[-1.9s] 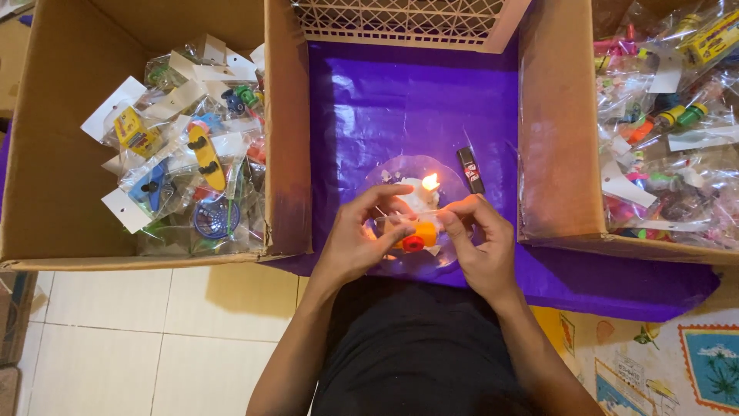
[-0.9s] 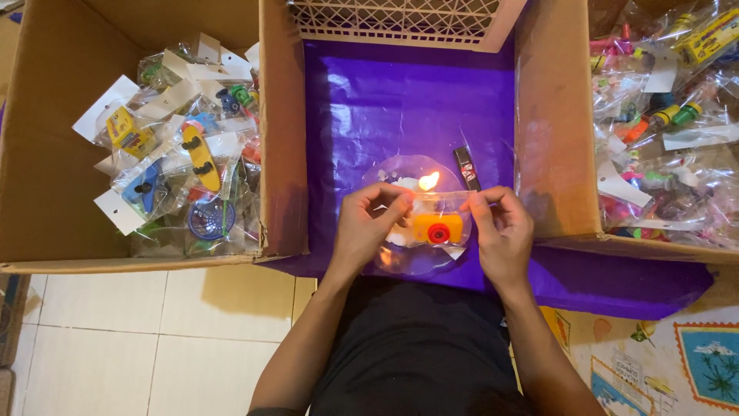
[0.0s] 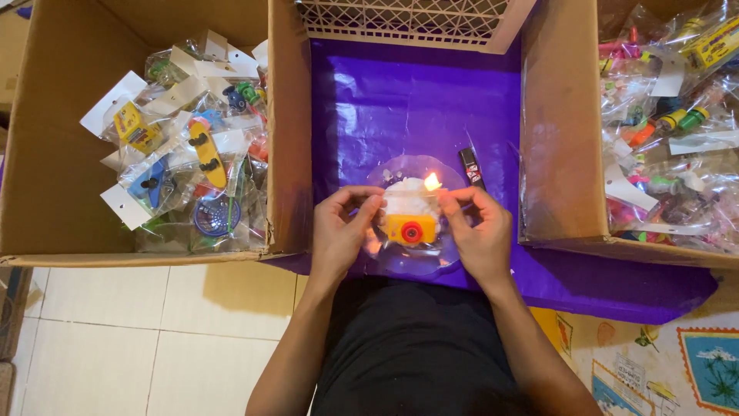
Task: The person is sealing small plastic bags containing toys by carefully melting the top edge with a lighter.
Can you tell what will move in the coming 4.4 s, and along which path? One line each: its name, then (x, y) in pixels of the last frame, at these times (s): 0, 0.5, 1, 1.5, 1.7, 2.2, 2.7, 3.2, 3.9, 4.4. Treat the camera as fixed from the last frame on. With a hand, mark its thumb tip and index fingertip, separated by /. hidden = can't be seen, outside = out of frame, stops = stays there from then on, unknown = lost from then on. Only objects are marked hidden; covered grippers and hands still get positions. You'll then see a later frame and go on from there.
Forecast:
clear plastic bag with yellow toy camera: (411, 224) (445, 230) (431, 223) (413, 225) (414, 232) (425, 245) (421, 247) (417, 252) (414, 248) (434, 231)
left hand: (376, 197)/(378, 189) (424, 196)/(420, 194) (405, 191)/(403, 189) (382, 198)/(378, 196) (378, 216)/(375, 203) (421, 230)/(415, 212) (423, 233)/(421, 230) (408, 226)/(410, 218) (405, 211)/(403, 210) (425, 192)/(420, 191)
right hand: (441, 196)/(443, 205) (486, 210)/(481, 219) (467, 193)/(464, 206) (443, 191)/(444, 201) (436, 195)/(439, 203) (440, 214)/(440, 212) (426, 230)/(427, 214) (444, 219)/(435, 224) (441, 220)/(437, 232) (467, 203)/(462, 220)

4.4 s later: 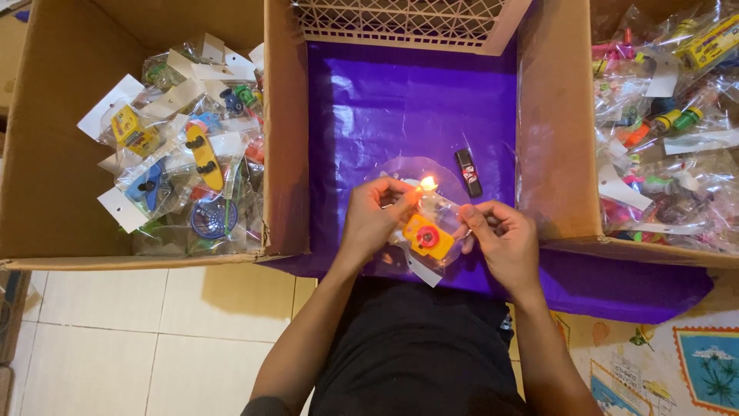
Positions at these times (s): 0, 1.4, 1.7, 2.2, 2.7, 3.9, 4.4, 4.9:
clear plastic bag with yellow toy camera: (431, 232) (420, 236) (411, 240) (416, 240) (414, 243) (423, 221) (410, 220) (421, 236)
left hand: (421, 193)/(416, 192) (417, 195)/(414, 193) (411, 199)/(409, 193) (407, 200)/(408, 192) (408, 201)/(396, 175) (398, 187)/(391, 169) (381, 187)/(375, 172) (418, 211)/(418, 203)
right hand: (463, 204)/(458, 221) (460, 217)/(454, 229) (449, 222)/(444, 232) (456, 223)/(451, 226) (454, 224)/(449, 229) (457, 191)/(455, 203) (442, 190)/(441, 201) (453, 206)/(453, 207)

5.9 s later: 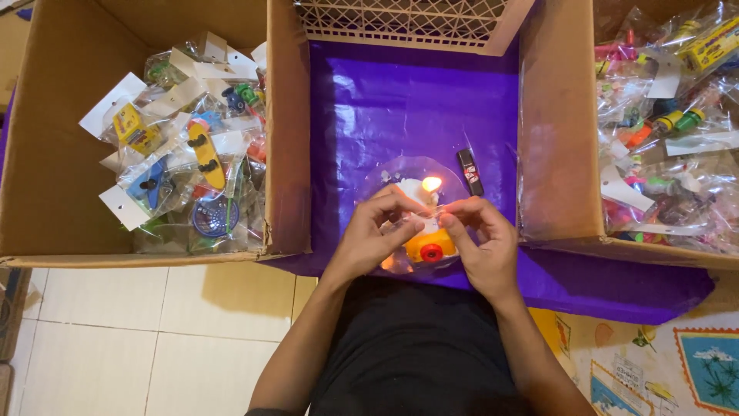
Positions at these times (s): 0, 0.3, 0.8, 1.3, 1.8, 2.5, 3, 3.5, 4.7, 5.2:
clear plastic bag with yellow toy camera: (430, 243) (428, 243) (425, 243) (429, 247) (434, 249) (435, 250) (435, 251) (434, 251) (439, 254) (438, 256)
left hand: (425, 224)/(427, 208) (424, 225)/(427, 206) (413, 226)/(415, 192) (426, 230)/(425, 195) (433, 237)/(432, 200) (433, 237)/(431, 203) (434, 235)/(439, 219) (427, 232)/(429, 214) (432, 239)/(431, 210) (431, 241)/(437, 218)
right hand: (441, 214)/(443, 208) (440, 214)/(440, 213) (448, 221)/(444, 210) (433, 227)/(434, 222) (432, 227)/(439, 227) (435, 220)/(441, 228) (432, 219)/(441, 226) (443, 223)/(442, 224) (425, 231)/(432, 222) (426, 228)/(437, 225)

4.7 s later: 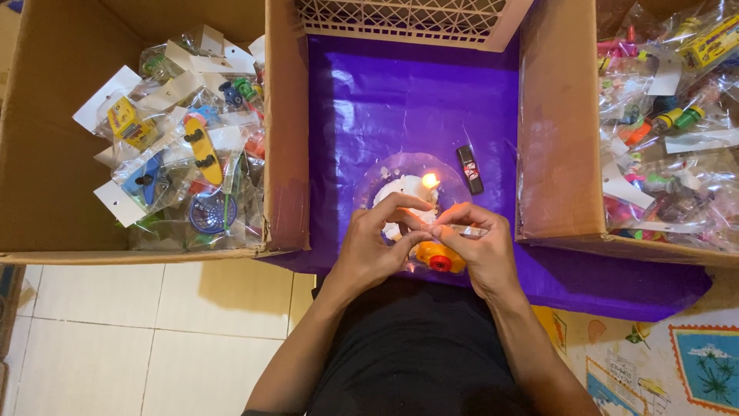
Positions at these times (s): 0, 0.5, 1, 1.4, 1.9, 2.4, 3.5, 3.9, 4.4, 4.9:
clear plastic bag with yellow toy camera: (440, 252) (439, 253) (438, 253) (437, 251) (431, 243) (434, 234) (417, 216) (408, 217) (398, 221) (439, 223)
left hand: (434, 236)/(433, 208) (433, 238)/(438, 215) (432, 236)/(428, 219) (431, 234)/(439, 219) (422, 222)/(425, 210) (418, 211)/(420, 206) (393, 181)/(393, 182) (382, 183)/(381, 188) (371, 185)/(370, 189) (417, 188)/(414, 191)
right hand: (426, 228)/(433, 220) (427, 226)/(438, 223) (444, 215)/(446, 221) (449, 218)/(447, 209) (456, 232)/(462, 194) (465, 212)/(466, 207) (454, 186)/(453, 194) (443, 185)/(442, 192) (432, 192)/(433, 199) (483, 201)/(479, 211)

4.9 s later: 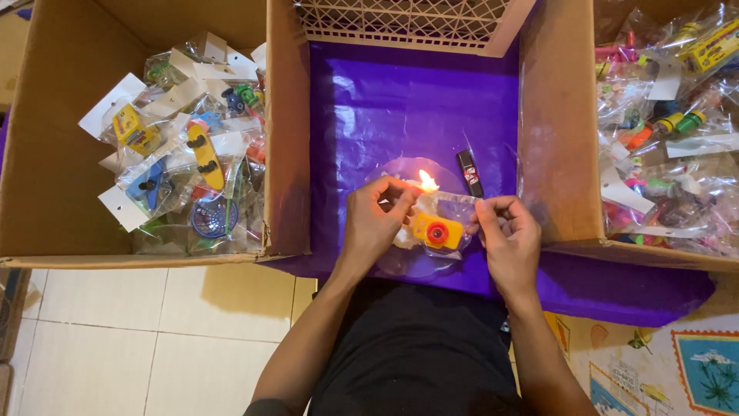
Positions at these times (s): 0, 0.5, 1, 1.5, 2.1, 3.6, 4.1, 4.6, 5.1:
clear plastic bag with yellow toy camera: (438, 226) (426, 220) (411, 218) (401, 219) (436, 224) (401, 236) (411, 240) stops
left hand: (415, 191)/(413, 195) (405, 183)/(403, 184) (388, 182)/(385, 185) (376, 183)/(373, 186) (417, 187)/(411, 191) (377, 203)/(376, 201) (398, 208)/(396, 207) (412, 218)/(411, 214) (398, 210)/(399, 211)
right hand: (481, 204)/(477, 214) (467, 192)/(465, 203) (453, 189)/(451, 197) (437, 192)/(437, 198) (479, 202)/(476, 211) (424, 212)/(427, 207) (436, 222)/(439, 205) (427, 224)/(419, 226) (443, 220)/(439, 225)

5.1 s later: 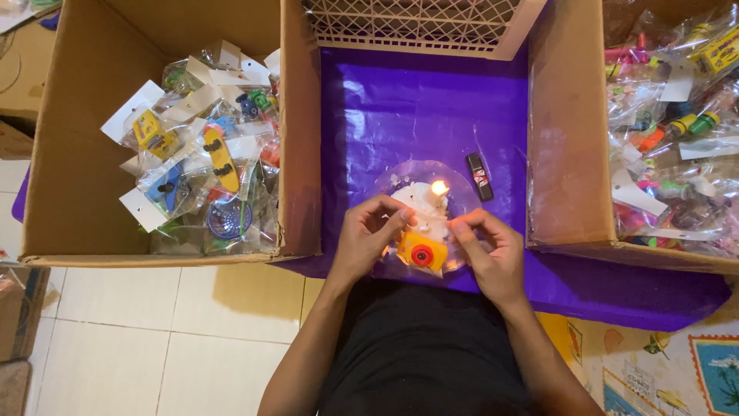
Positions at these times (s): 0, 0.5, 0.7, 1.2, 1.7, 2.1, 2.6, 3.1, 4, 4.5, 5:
clear plastic bag with yellow toy camera: (424, 246) (428, 238) (417, 228) (438, 228) (447, 230) (433, 223) (419, 227) (421, 230) stops
left hand: (410, 212)/(411, 213) (413, 202)/(411, 204) (399, 190)/(399, 192) (418, 192)/(420, 192) (428, 194)/(428, 193) (411, 189)/(413, 186) (399, 190)/(399, 194) (401, 195)/(401, 198) stops
right hand: (455, 222)/(450, 228) (464, 214)/(462, 222) (457, 202)/(453, 209) (477, 203)/(473, 211) (493, 202)/(489, 211) (473, 191)/(471, 203) (473, 202)/(461, 205) (477, 208)/(469, 199) stops

